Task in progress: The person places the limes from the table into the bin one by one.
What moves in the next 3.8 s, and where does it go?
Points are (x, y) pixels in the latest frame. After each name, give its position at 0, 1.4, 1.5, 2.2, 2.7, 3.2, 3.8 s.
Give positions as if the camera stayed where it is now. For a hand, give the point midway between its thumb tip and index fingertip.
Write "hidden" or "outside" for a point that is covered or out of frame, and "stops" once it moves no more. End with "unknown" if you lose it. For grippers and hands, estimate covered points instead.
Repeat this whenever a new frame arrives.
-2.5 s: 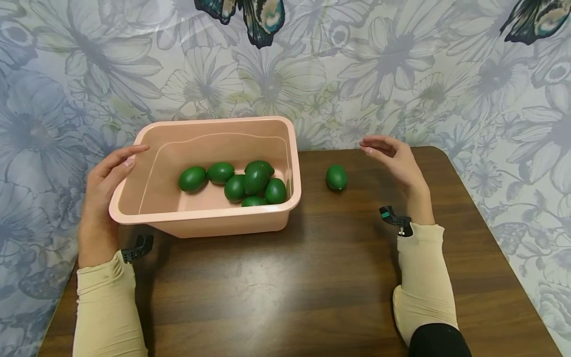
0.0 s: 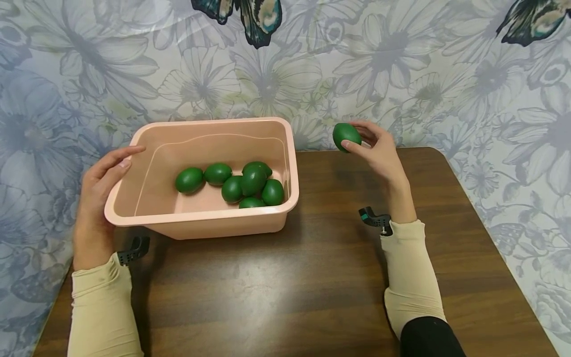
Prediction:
green lime: (346, 137) (271, 121) (272, 122) (266, 160) stops
right hand: (339, 132) (262, 118) (261, 120) (274, 118) (287, 123) (314, 134) (368, 143)

